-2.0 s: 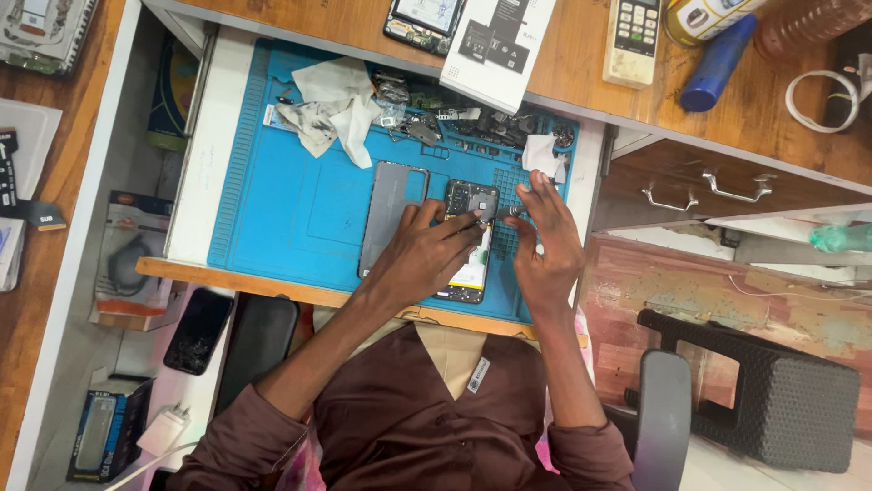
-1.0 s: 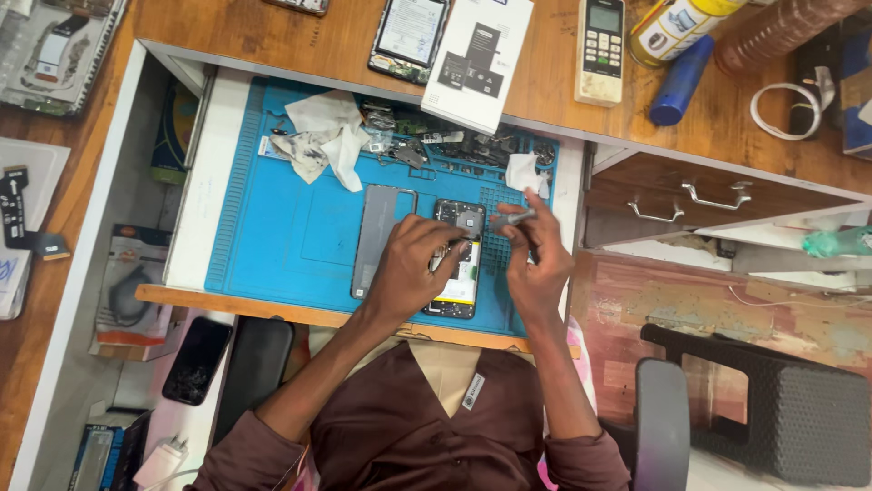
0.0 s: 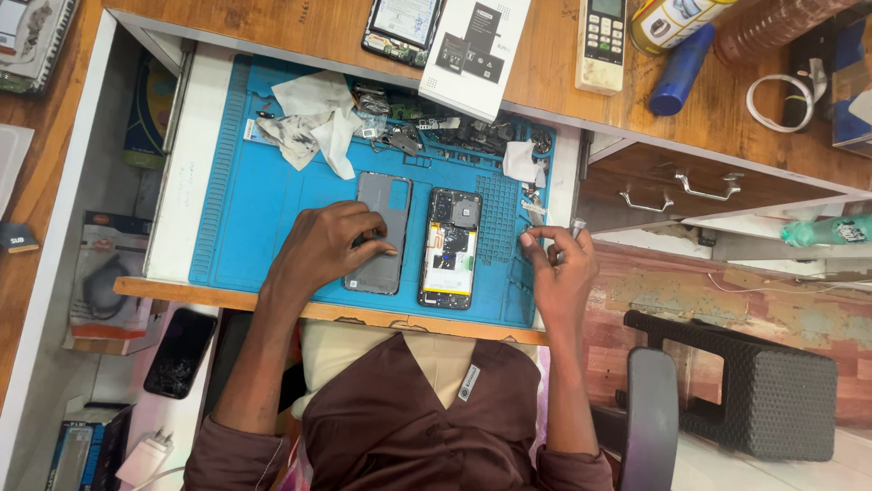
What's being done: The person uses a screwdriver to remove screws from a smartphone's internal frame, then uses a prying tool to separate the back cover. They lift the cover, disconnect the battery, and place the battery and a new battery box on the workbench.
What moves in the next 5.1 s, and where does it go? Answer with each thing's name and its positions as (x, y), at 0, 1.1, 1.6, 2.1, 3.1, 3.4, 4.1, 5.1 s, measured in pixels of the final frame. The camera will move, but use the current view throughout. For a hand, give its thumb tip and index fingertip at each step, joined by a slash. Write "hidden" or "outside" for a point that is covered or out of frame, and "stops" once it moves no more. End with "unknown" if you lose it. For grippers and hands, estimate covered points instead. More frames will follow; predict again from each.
silver precision screwdriver: (567, 240) (533, 177) (517, 181) (482, 188) (491, 193) (492, 194) (505, 188) (513, 184)
left hand: (391, 253)/(379, 235) (440, 261)/(448, 245) (436, 262)/(440, 247) (446, 283)/(450, 274) (459, 281)/(448, 274) (459, 279)/(448, 272) (444, 239)/(436, 215) (460, 225)/(458, 213)
right hand: (526, 240)/(531, 234) (510, 186)/(563, 137) (501, 184)/(536, 142) (495, 195)/(483, 161) (526, 206)/(503, 157) (525, 207)/(505, 156) (494, 194)/(543, 149) (500, 193)/(543, 147)

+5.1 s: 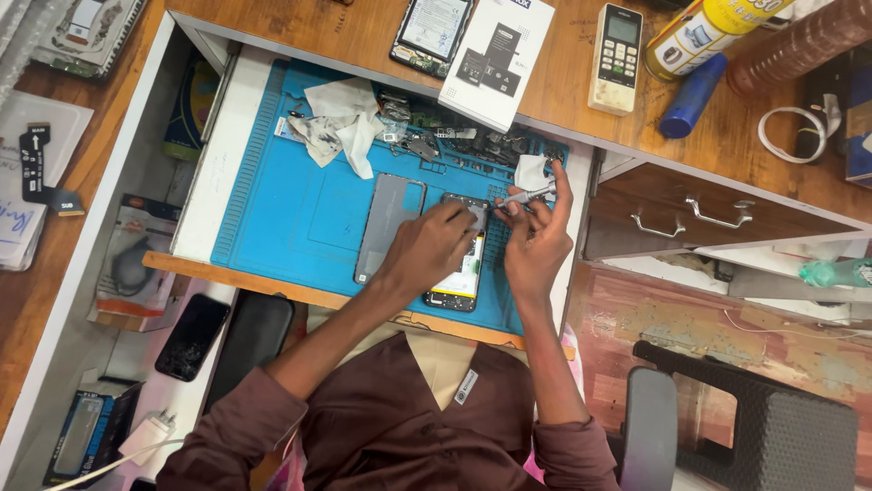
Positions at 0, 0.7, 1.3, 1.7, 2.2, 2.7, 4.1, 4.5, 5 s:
silver precision screwdriver: (526, 196) (544, 196) (545, 197) (508, 198) (481, 203) (467, 214) (477, 212) stops
left hand: (473, 233)/(472, 222) (484, 210)/(489, 195) (476, 200)/(478, 188) (387, 225)/(398, 204) (384, 244)/(381, 235) (384, 235)/(371, 233) (448, 246)/(440, 219) stops
right hand: (514, 205)/(557, 163) (528, 197)/(579, 166) (530, 198)/(587, 167) (497, 210)/(531, 166) (479, 214)/(495, 168) (460, 219)/(471, 195) (477, 219)/(506, 183) (479, 214)/(500, 173) (475, 212)/(493, 172)

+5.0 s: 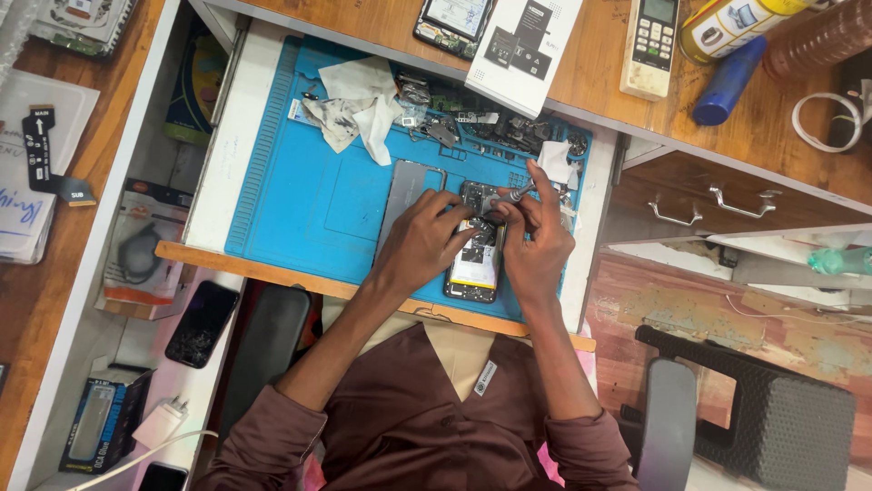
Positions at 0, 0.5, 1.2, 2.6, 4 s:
silver precision screwdriver: (508, 198) (496, 204) (501, 201) (537, 195) (522, 198)
left hand: (473, 235)/(471, 212) (472, 236)/(469, 212) (474, 238)/(471, 214) (479, 219)/(482, 203) (440, 220)/(444, 201)
right hand: (509, 202)/(532, 162) (505, 214)/(502, 179) (513, 211)/(523, 172) (533, 202)/(565, 163) (520, 203)/(552, 164)

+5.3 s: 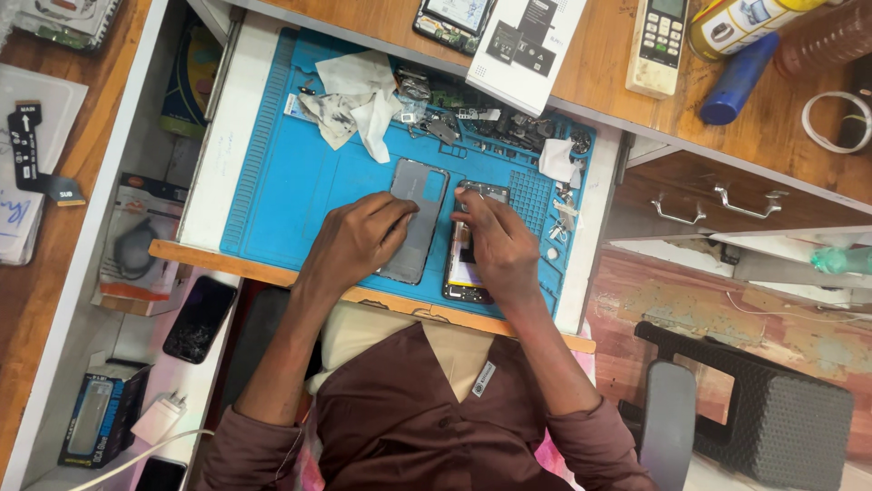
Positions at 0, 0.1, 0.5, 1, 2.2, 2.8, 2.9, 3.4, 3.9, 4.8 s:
silver precision screwdriver: (461, 195) (461, 199) (469, 194) (475, 189) (495, 196) (492, 195) (488, 195) (493, 178) (472, 179) (470, 188)
left hand: (407, 220)/(411, 209) (409, 222)/(413, 209) (412, 223)/(411, 206) (412, 217)/(409, 200) (455, 224)/(451, 207) (456, 227)/(451, 205) (453, 220)/(448, 208) (430, 241)/(417, 232) (426, 231)/(412, 227) (428, 228)/(412, 224)
right hand: (471, 211)/(462, 188) (464, 212)/(465, 191) (485, 213)/(469, 188) (502, 213)/(478, 181) (484, 206)/(519, 160) (479, 205)/(524, 156) (475, 205)/(520, 154) (482, 187)/(514, 138) (459, 183)/(471, 155) (502, 202)/(471, 155)

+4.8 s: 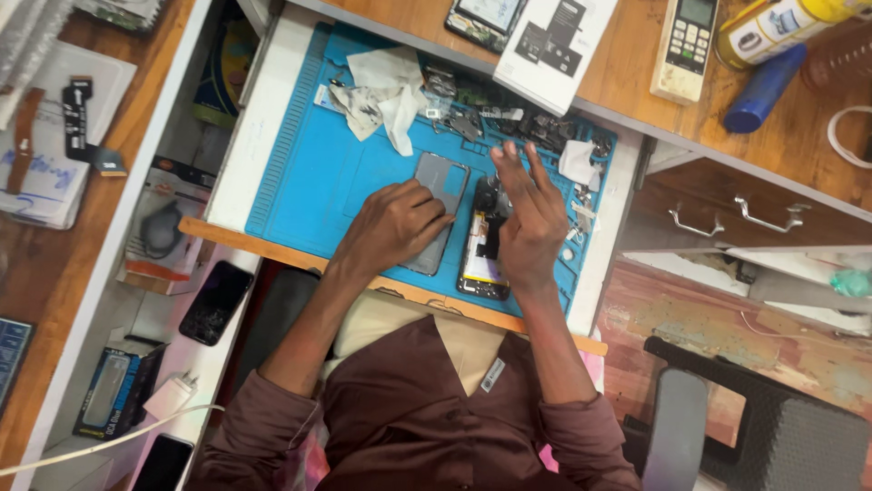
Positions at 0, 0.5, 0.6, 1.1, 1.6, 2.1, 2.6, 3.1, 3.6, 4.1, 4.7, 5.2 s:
silver precision screwdriver: (495, 184) (495, 186) (493, 188) (503, 178) (514, 172) (506, 173) (508, 173) (535, 173) stops
left hand: (450, 222)/(435, 217) (471, 218)/(468, 185) (476, 211)/(471, 178) (477, 216)/(468, 181) (477, 215)/(467, 182) (475, 211)/(469, 181) (476, 211)/(470, 182) (479, 196)/(477, 188) (485, 190)/(482, 181) stops
right hand: (526, 200)/(498, 151) (506, 194)/(499, 158) (520, 204)/(497, 160) (500, 188)/(516, 144) (510, 181)/(535, 139) (515, 194)/(515, 145) (495, 187)/(518, 146) (520, 181)/(563, 142) (519, 181)/(560, 139) (522, 181)/(556, 140) stops

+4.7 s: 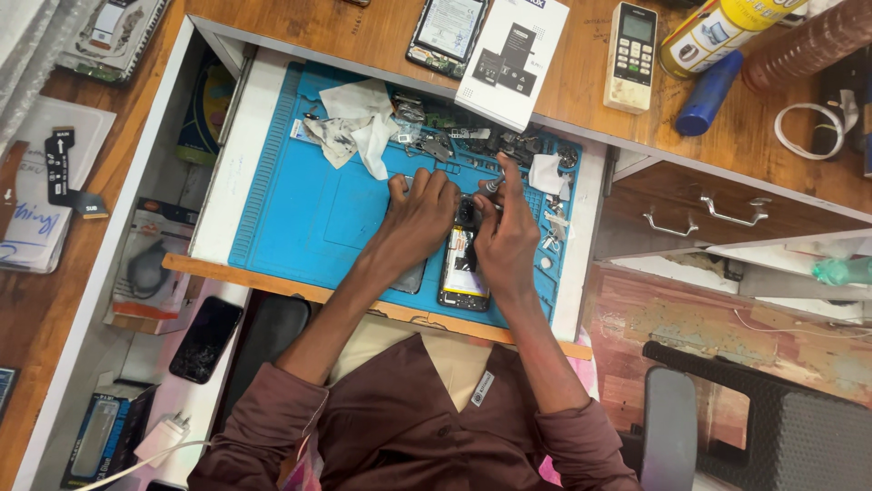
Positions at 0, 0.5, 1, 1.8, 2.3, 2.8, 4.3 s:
silver precision screwdriver: (489, 187) (490, 186) (487, 187) (498, 185) (494, 186) (486, 192) (511, 175)
left hand: (449, 206)/(449, 202) (453, 207)/(449, 200) (443, 207)/(446, 204) (414, 234)/(410, 230) (405, 238)/(408, 233) (442, 226)/(438, 206) (486, 337)/(481, 320)
right hand: (486, 196)/(505, 155) (483, 195)/(507, 155) (486, 197)/(501, 155) (480, 194)/(522, 152) (476, 196)/(515, 154) (478, 200)/(519, 156) (495, 179)/(539, 141)

